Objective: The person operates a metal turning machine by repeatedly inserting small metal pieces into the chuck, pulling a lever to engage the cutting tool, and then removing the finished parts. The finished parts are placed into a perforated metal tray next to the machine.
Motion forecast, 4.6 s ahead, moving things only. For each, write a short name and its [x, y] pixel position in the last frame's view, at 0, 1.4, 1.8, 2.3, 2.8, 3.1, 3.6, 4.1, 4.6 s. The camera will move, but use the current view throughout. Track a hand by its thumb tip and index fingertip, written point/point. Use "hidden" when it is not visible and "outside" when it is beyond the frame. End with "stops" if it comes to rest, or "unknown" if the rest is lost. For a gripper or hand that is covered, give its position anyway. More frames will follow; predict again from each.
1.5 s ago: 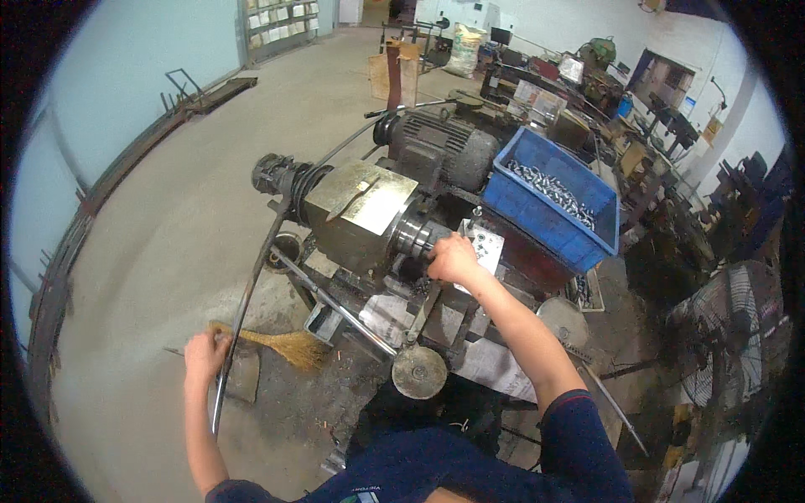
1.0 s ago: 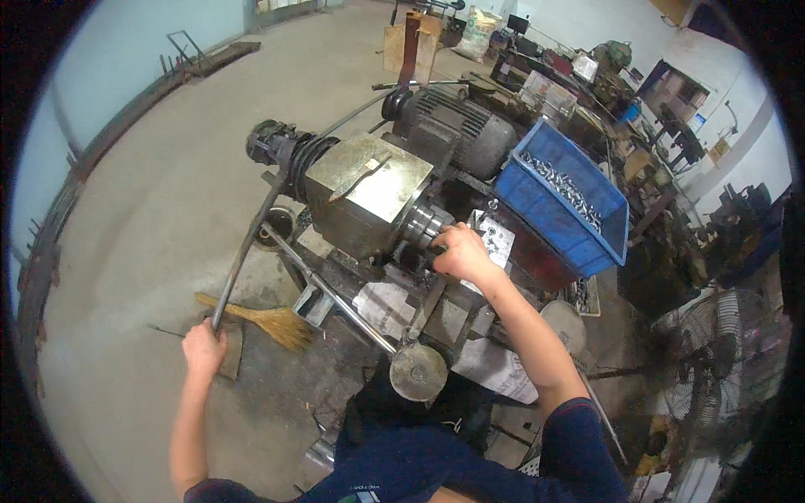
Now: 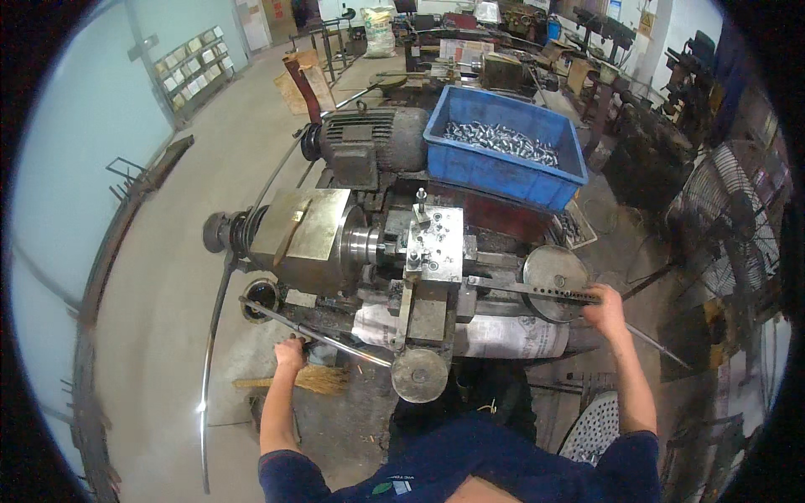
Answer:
long steel chuck lever: [210, 346] [210, 346] [210, 346] [210, 346] [210, 346] [213, 352] [201, 348] [236, 358] [239, 354]
steel feed lever on a round disc: [652, 342] [608, 358] [644, 334] stops
left hand: [302, 353]/[301, 345] [287, 315]/[285, 325] [296, 348]/[288, 349] [324, 358]/[310, 353] [265, 354]/[257, 346] [215, 381]/[200, 372] [202, 380]/[197, 377] [253, 395]/[234, 391] [254, 396]/[236, 392]
right hand: [589, 311]/[587, 294] [617, 384]/[625, 374] [594, 354]/[611, 329] [579, 373]/[580, 358] [489, 271]/[480, 248] [397, 260]/[396, 249] [390, 268]/[394, 256] [395, 261]/[397, 252] [390, 265]/[389, 256]

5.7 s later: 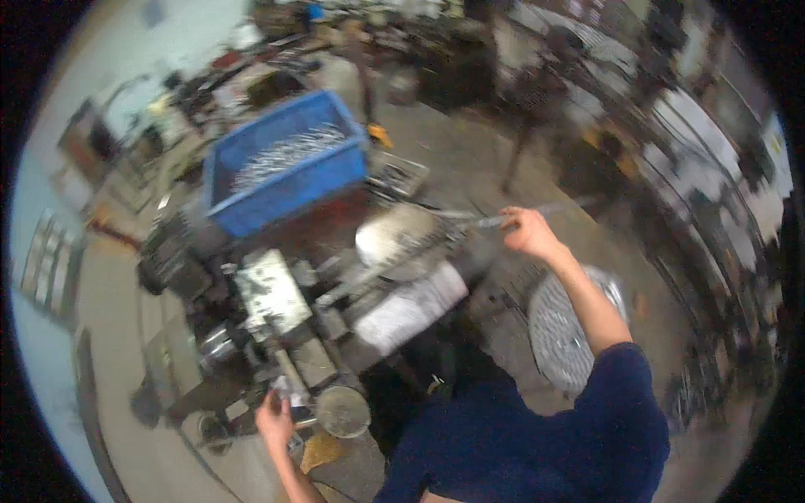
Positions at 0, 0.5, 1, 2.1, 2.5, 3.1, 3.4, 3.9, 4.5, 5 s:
long steel chuck lever: hidden hidden hidden outside [230, 498] [236, 485] [210, 501] [219, 501] stops
steel feed lever on a round disc: [535, 214] [535, 214] [535, 214] [535, 214] [535, 214] [535, 214] [535, 214] [535, 214] [533, 229] [492, 315]
small metal piece: hidden hidden [546, 336] [323, 376] [256, 322] [252, 325] stops
left hand: [285, 403]/[277, 395] [275, 399]/[270, 394] [278, 399]/[273, 394] [318, 382]/[323, 388] [244, 500]/[230, 499] outside outside [295, 443]/[285, 441] [238, 448]/[240, 449] [232, 429]/[240, 432]
right hand: [510, 243]/[502, 231] [567, 360]/[569, 354] [545, 351]/[544, 340] [348, 391]/[333, 384] [270, 330]/[263, 326] [259, 333]/[257, 329] [258, 334]/[256, 330] [377, 277]/[361, 270] [536, 241]/[540, 230] [514, 346]/[510, 338]

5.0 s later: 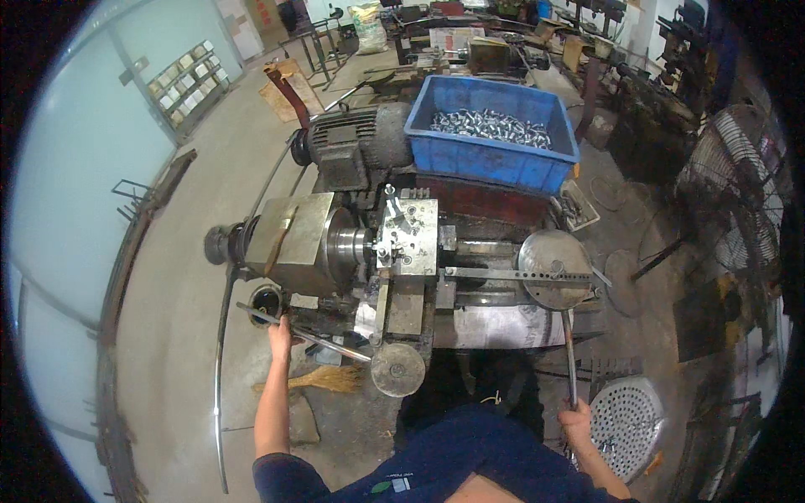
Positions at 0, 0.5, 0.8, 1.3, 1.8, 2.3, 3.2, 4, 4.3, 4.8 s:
long steel chuck lever: [219, 357] [219, 357] [219, 357] [219, 357] [219, 357] [222, 351] [241, 356] stops
steel feed lever on a round disc: [572, 377] [591, 369] [653, 322] stops
left hand: [284, 314]/[288, 320] [283, 316]/[286, 325] [288, 314]/[296, 322] [331, 351]/[320, 353] [329, 360]/[320, 359] [220, 373]/[212, 367] [252, 382]/[244, 387] [323, 357]/[315, 336] [354, 340]/[352, 320] [346, 329]/[345, 323]
right hand: [563, 414]/[565, 405] [592, 398]/[601, 383] [639, 324]/[654, 304] [577, 378]/[582, 363] [562, 296]/[560, 274] [387, 255]/[382, 243] [379, 262]/[380, 254] [548, 276]/[543, 255] [635, 384]/[638, 377] [601, 459]/[605, 460]

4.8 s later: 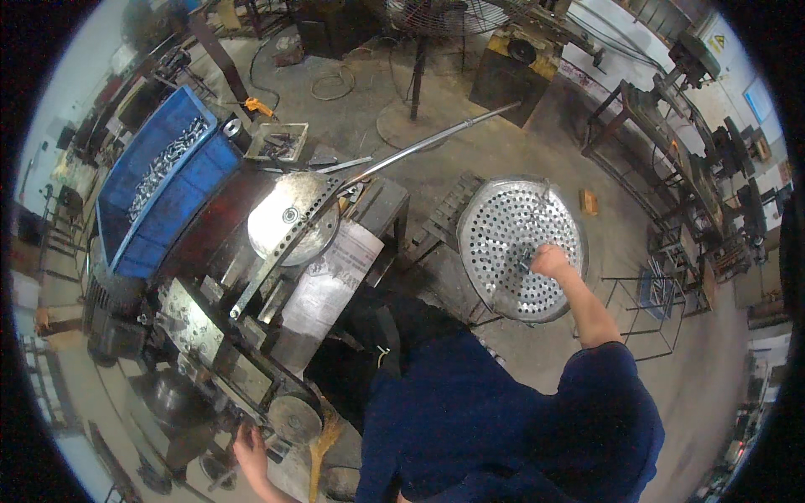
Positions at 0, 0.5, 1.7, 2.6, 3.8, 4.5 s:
steel feed lever on a round disc: [438, 136] [438, 136] [438, 136] [438, 136] [450, 207] [420, 253]
steel tool block on sliding carriage: [190, 319] [190, 319] [190, 319] [190, 319] [206, 320] [186, 340]
small metal piece: hidden [476, 213] [186, 364] stops
left hand: [253, 430]/[249, 426] [250, 433]/[237, 422] outside outside [227, 467]/[236, 467] [231, 468]/[243, 468]
right hand: [537, 263]/[542, 259] [486, 233]/[477, 225] [197, 365]/[192, 362] [201, 367]/[190, 367] [477, 218]/[477, 207] [465, 282]/[462, 274]

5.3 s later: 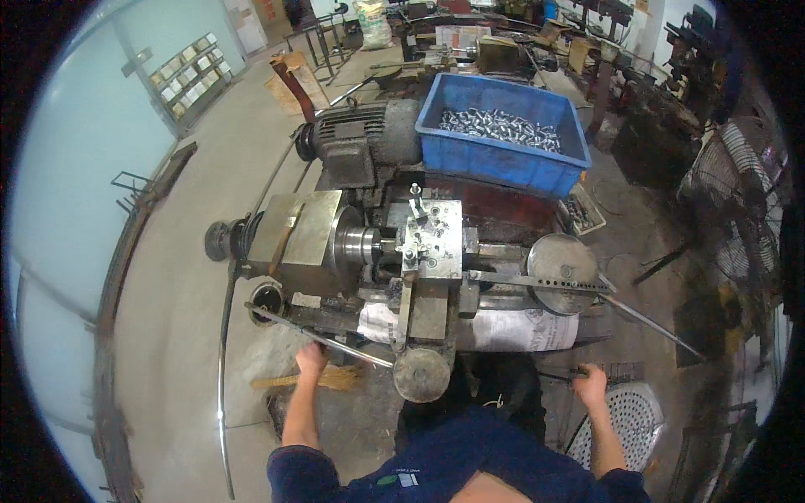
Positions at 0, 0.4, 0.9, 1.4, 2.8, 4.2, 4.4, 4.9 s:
long steel chuck lever: [223, 357] [223, 357] [223, 355] [219, 363] hidden [235, 385] [235, 385] [247, 372]
small metal piece: hidden hidden hidden hidden hidden [422, 327] [397, 260] [384, 245]
left hand: [333, 349]/[321, 352] [330, 358]/[320, 351] [225, 365]/[215, 355] [228, 379]/[220, 386] [362, 318]/[360, 318] [417, 316]/[425, 327] [319, 323]/[319, 318] [268, 414]/[256, 411]
right hand: [579, 379]/[586, 362] [581, 348]/[582, 331] [419, 260]/[407, 245] [386, 267]/[388, 255] [596, 462]/[599, 457] [446, 355]/[424, 337] [424, 292]/[409, 275] [396, 259]/[388, 250]

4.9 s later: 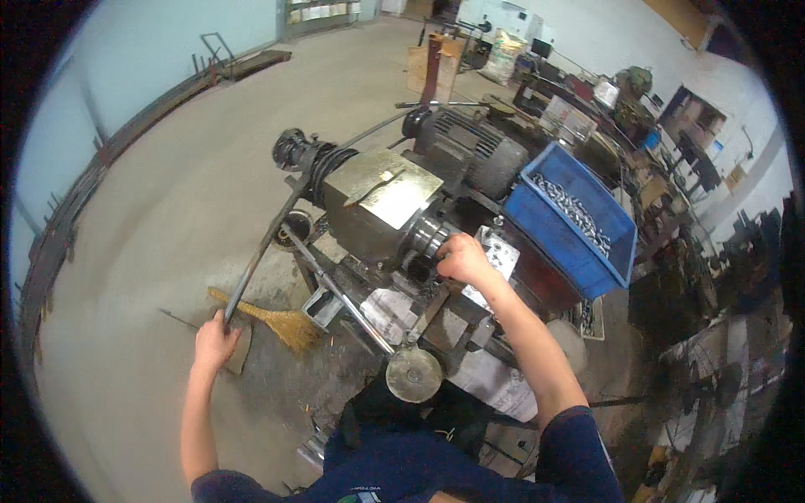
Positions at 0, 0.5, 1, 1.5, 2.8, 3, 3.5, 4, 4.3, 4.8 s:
long steel chuck lever: [244, 280] [202, 241] [218, 248] [218, 248] [218, 248] [218, 248] [218, 248] [218, 248] [222, 254] [205, 240]
left hand: [236, 331]/[224, 322] [177, 261]/[177, 259] [303, 311]/[300, 300] [293, 289]/[289, 279] [311, 256]/[309, 269] [302, 265]/[301, 270] [322, 314]/[311, 306] [300, 313]/[293, 301] [216, 267]/[211, 255] [187, 260]/[183, 262]
right hand: [446, 266]/[441, 255] [450, 268]/[448, 260] [497, 316]/[497, 294] [585, 448]/[597, 441] [586, 450]/[600, 442] [575, 429]/[601, 417] [515, 445]/[522, 435] [532, 349]/[535, 330] [455, 272]/[454, 259] [442, 266]/[442, 261]

